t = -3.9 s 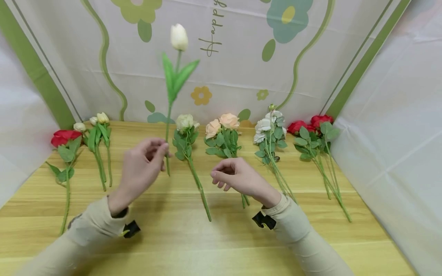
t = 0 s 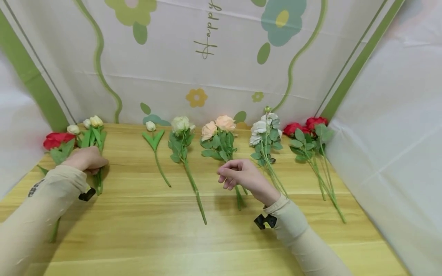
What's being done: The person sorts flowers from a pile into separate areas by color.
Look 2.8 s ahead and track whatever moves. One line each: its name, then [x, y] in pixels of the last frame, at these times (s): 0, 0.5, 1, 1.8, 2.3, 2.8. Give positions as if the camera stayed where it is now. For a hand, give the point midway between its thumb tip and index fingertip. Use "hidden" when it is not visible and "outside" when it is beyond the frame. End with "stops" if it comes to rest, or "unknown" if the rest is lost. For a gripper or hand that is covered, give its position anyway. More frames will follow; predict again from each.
pale yellow tulip: hidden hidden [96, 143] [154, 140] [179, 146] [176, 158]
right hand: [217, 174] [220, 171] [219, 173] [205, 187] [194, 196] [189, 190]

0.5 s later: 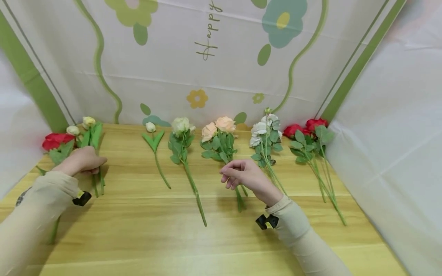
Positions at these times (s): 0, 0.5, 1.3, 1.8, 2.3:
pale yellow tulip: hidden [95, 144] [154, 141] [180, 147] [176, 159]
right hand: [220, 173] [219, 175] [205, 189] [194, 198] [189, 192]

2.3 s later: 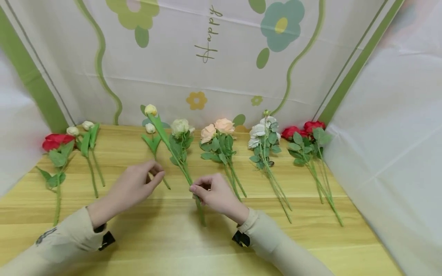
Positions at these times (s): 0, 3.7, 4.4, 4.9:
pale yellow tulip: [177, 159] [151, 155] stops
white tulip: [93, 150] [87, 151] [114, 121] [158, 122]
left hand: [163, 174] [76, 161] [112, 148] [159, 158]
right hand: [189, 192] [208, 184] [203, 188] [187, 197]

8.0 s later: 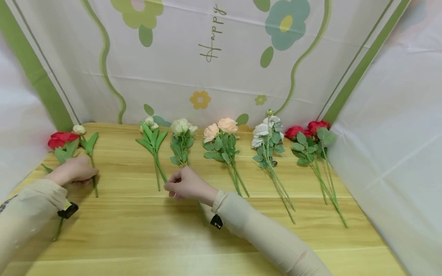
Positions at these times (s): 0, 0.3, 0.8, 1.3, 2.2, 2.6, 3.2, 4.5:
white tulip: [92, 157] [93, 157] [99, 156] [124, 143] [154, 150] [160, 148] [153, 151] [151, 154]
left hand: [90, 178] [94, 177] [98, 170] [132, 168] [154, 176] [141, 181] [139, 186] [114, 173]
right hand: [163, 190] [172, 190] [178, 191] [173, 194] [163, 200] [163, 183] [161, 184] [189, 186]

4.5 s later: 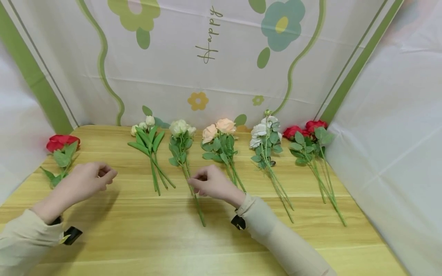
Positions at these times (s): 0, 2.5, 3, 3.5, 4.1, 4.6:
red rose: [62, 174] hidden [75, 133] [123, 123] [159, 148] [168, 148]
right hand: [188, 186] [200, 183] [200, 179] [194, 173] [171, 203] [171, 204]

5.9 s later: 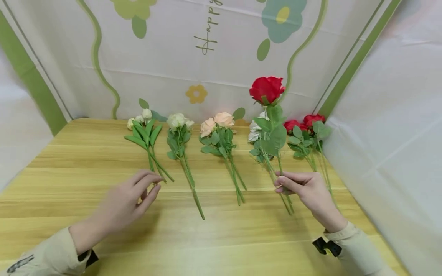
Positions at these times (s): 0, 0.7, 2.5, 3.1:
red rose: [276, 138] [313, 145] [315, 153] [312, 149]
left hand: [160, 185] [146, 178] [152, 184] unknown
right hand: [279, 177] [317, 160] [315, 165] unknown

